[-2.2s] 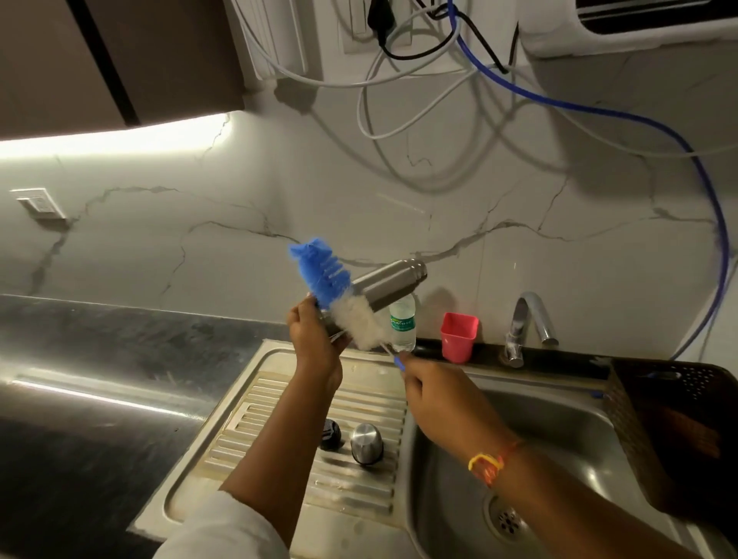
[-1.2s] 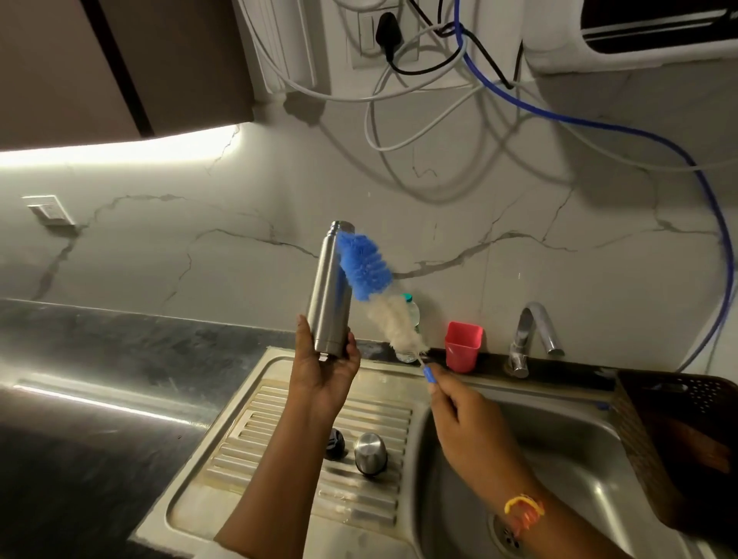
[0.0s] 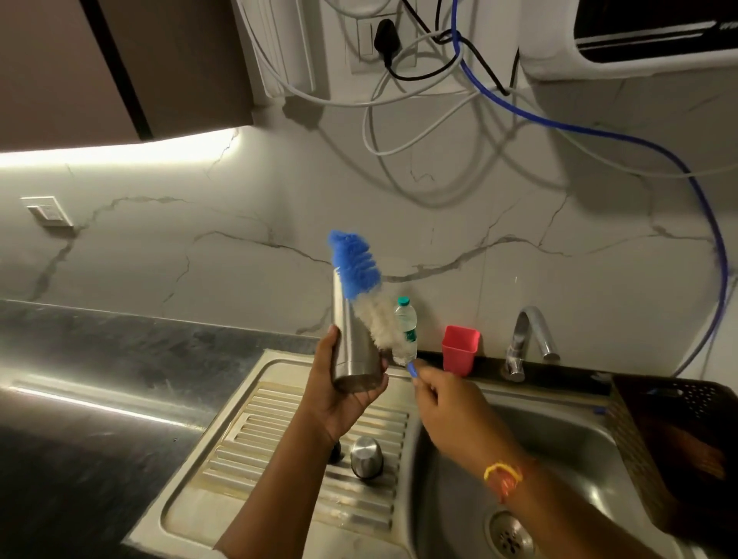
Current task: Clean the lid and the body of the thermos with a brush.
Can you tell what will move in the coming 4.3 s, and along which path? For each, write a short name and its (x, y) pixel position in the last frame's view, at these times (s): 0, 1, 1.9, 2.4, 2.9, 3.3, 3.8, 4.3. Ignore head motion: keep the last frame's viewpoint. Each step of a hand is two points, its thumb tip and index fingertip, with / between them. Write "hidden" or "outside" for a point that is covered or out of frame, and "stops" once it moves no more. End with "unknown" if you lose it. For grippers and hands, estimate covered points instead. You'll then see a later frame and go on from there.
stainless steel thermos body: (353, 328) (347, 334) (313, 332) (327, 334) (340, 345) (305, 326) (321, 343) (287, 335)
blue and white bottle brush: (383, 325) (375, 326) (361, 353) (357, 342) (355, 331) (350, 335) (337, 324) (308, 333)
left hand: (343, 329)/(371, 336) (335, 336)/(363, 327) (290, 317)/(329, 315) (304, 313)/(344, 319) (313, 314)/(354, 321) (287, 311)/(316, 310) (300, 312)/(335, 322) (261, 316)/(299, 317)
right hand: (413, 380)/(403, 392) (409, 386)/(400, 369) (402, 412)/(392, 383) (399, 397)/(387, 371) (394, 382)/(384, 356) (393, 384)/(382, 359) (374, 371)/(366, 369) (347, 376)/(342, 378)

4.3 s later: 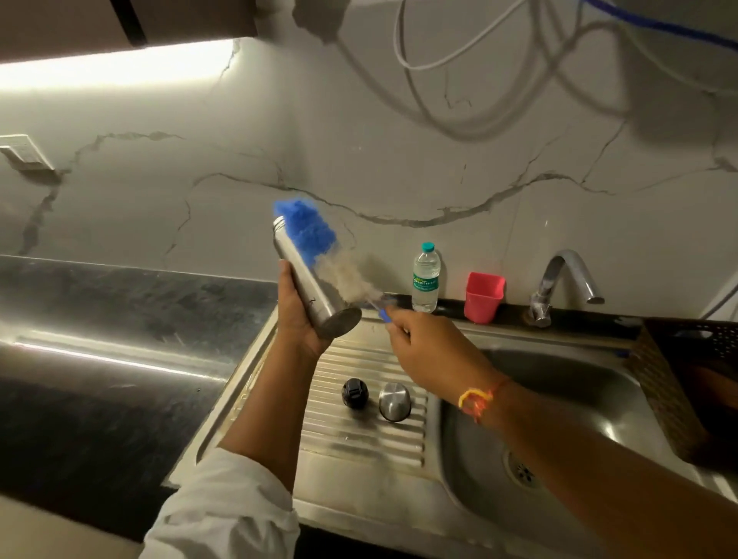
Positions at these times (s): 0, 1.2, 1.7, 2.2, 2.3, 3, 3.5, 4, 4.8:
stainless steel thermos body: (314, 284) (287, 272) (299, 282) (303, 284) (290, 282) (296, 282) (349, 306) (374, 323) (372, 336)
blue and white bottle brush: (346, 279) (325, 306) (338, 297) (330, 299) (326, 309) (340, 310) (404, 298) (437, 296) (429, 302)
left hand: (286, 263)/(324, 264) (271, 254)/(311, 257) (273, 267)/(305, 269) (278, 264)/(313, 273) (272, 262)/(307, 269) (279, 266)/(312, 274) (351, 286)/(367, 306) (388, 322)/(375, 303) (383, 350)/(374, 310)
right hand: (392, 323)/(383, 326) (353, 354)/(348, 333) (366, 344)/(365, 320) (354, 357)/(351, 336) (351, 364)/(345, 346) (372, 359)/(363, 356) (441, 349)/(429, 339) (472, 334)/(452, 333) (474, 344)/(463, 328)

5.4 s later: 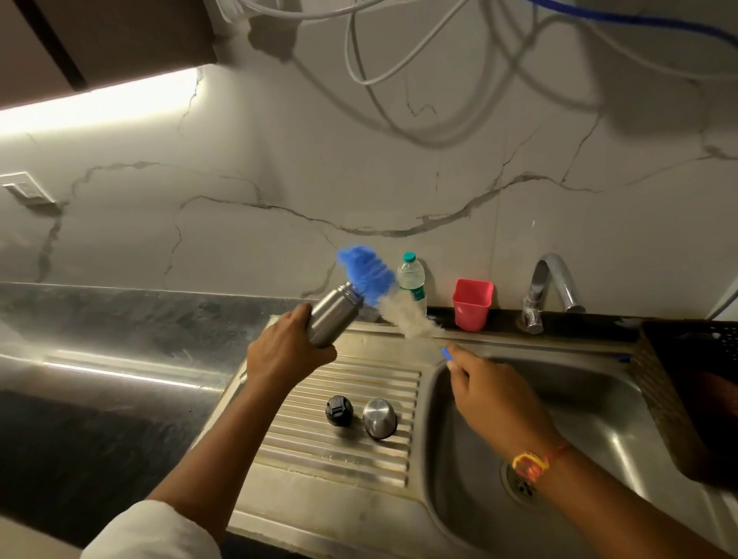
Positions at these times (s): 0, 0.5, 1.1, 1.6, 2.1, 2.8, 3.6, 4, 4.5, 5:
stainless steel thermos body: (315, 332) (319, 328) (331, 348) (323, 360) (342, 375) (313, 348) (327, 351) (296, 348) (272, 350) (249, 354)
blue and white bottle brush: (405, 312) (381, 325) (394, 330) (388, 315) (378, 292) (382, 315) (367, 309) (368, 322) (366, 306) (353, 325)
left hand: (332, 346)/(311, 309) (338, 346)/(309, 305) (343, 366)/(327, 316) (337, 367)/(337, 331) (357, 383)/(364, 354) (332, 365)/(321, 326) (343, 365)/(328, 328) (320, 366)/(299, 331) (287, 377)/(268, 336) (263, 380)/(249, 339)
right hand: (455, 359)/(446, 341) (422, 365)/(402, 367) (426, 357)/(409, 363) (427, 363)/(416, 345) (425, 346)/(411, 347) (428, 353)/(415, 343) (414, 350)/(403, 341) (413, 360)/(400, 362) (426, 324)/(411, 307) (420, 326)/(398, 316)

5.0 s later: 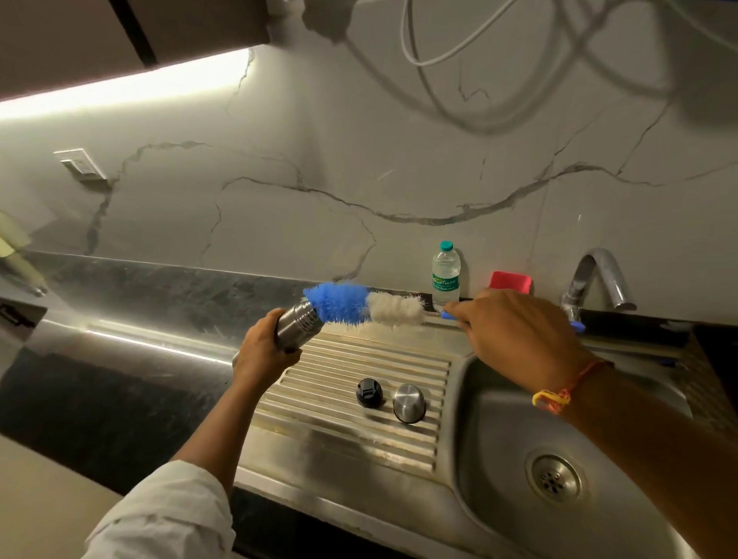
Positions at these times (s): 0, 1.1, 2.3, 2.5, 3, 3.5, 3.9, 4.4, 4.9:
stainless steel thermos body: (287, 332) (295, 339) (337, 311) (336, 314) (321, 294) (325, 291) (352, 299) (357, 294) (375, 291)
blue and white bottle brush: (397, 308) (413, 314) (369, 351) (358, 351) (342, 336) (358, 340) (401, 352) (413, 346) (424, 337)
left hand: (299, 358)/(287, 317) (304, 367)/(309, 322) (332, 324)/(329, 323) (329, 294)/(351, 315) (322, 288)/(345, 301) (328, 279)/(352, 292) (358, 293)/(373, 306) (359, 283)/(371, 299) (374, 284)/(391, 297)
right hand: (465, 312)/(443, 302) (466, 306)/(468, 300) (375, 359)/(364, 367) (361, 358)/(363, 360) (353, 349)/(346, 354) (383, 361)/(366, 372) (417, 369)/(405, 380) (435, 369)/(428, 382) (441, 351)/(434, 361)

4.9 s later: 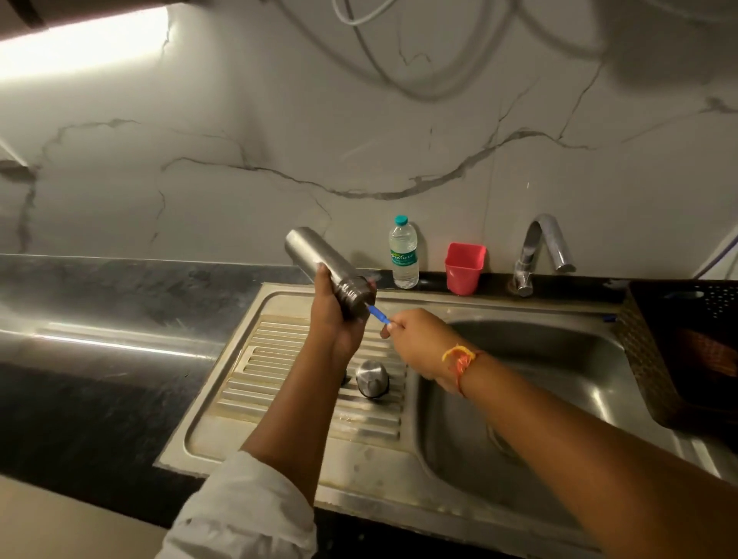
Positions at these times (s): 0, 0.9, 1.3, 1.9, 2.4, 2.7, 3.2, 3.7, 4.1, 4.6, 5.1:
stainless steel thermos body: (327, 270) (317, 297) (318, 280) (328, 271) (328, 277) (314, 290) (288, 285) (305, 282) (315, 274) (304, 271) (280, 261)
blue and white bottle brush: (376, 312) (361, 333) (363, 329) (371, 328) (373, 316) (366, 322) (353, 330) (363, 323) (357, 323) (345, 315) (334, 314)
left hand: (325, 263)/(345, 275) (312, 278)/(335, 288) (312, 267)/(335, 276) (321, 266)/(345, 278) (324, 269)/(350, 282) (310, 270)/(340, 284) (291, 263)/(311, 275) (317, 262)/(334, 277) (307, 259)/(326, 272) (299, 257)/(324, 266) (284, 249)/(313, 257)
right hand: (392, 325)/(387, 336) (374, 340)/(372, 363) (379, 342)/(373, 364) (386, 346)/(389, 361) (391, 324)/(392, 333) (393, 336)/(381, 305) (391, 352)/(393, 370) (391, 344)/(384, 347) (372, 342)/(371, 358) (360, 329)/(346, 343) (357, 328)/(342, 344)

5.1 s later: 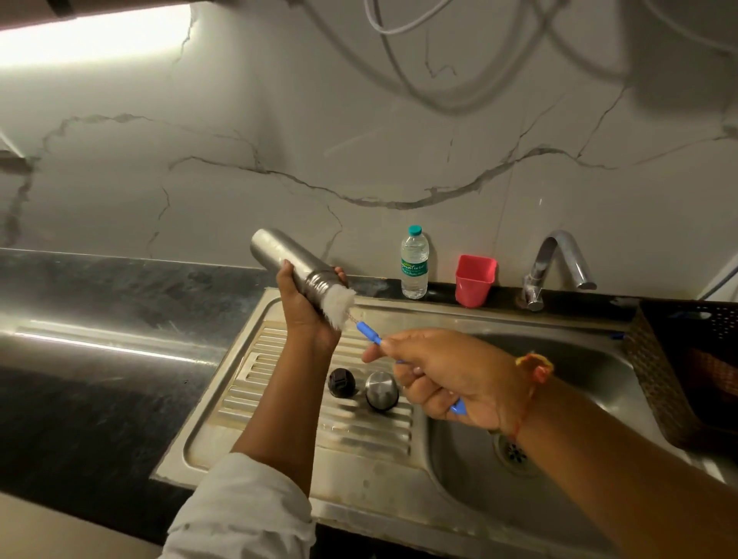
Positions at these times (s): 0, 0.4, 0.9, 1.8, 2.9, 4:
stainless steel thermos body: (297, 267) (338, 274) (305, 285) (322, 274) (279, 272) (292, 283)
blue and white bottle brush: (361, 325) (387, 315) (369, 326) (375, 321) (323, 331) (335, 318)
left hand: (304, 256)/(330, 264) (335, 274)/(346, 287) (307, 260)/(327, 275) (325, 260)/(351, 270) (283, 258)/(315, 268) (288, 263)/(306, 285)
right hand: (386, 341)/(368, 356) (405, 326)/(393, 342) (398, 351)/(396, 361) (388, 330)/(384, 346) (337, 346)/(327, 372) (352, 344)/(356, 332)

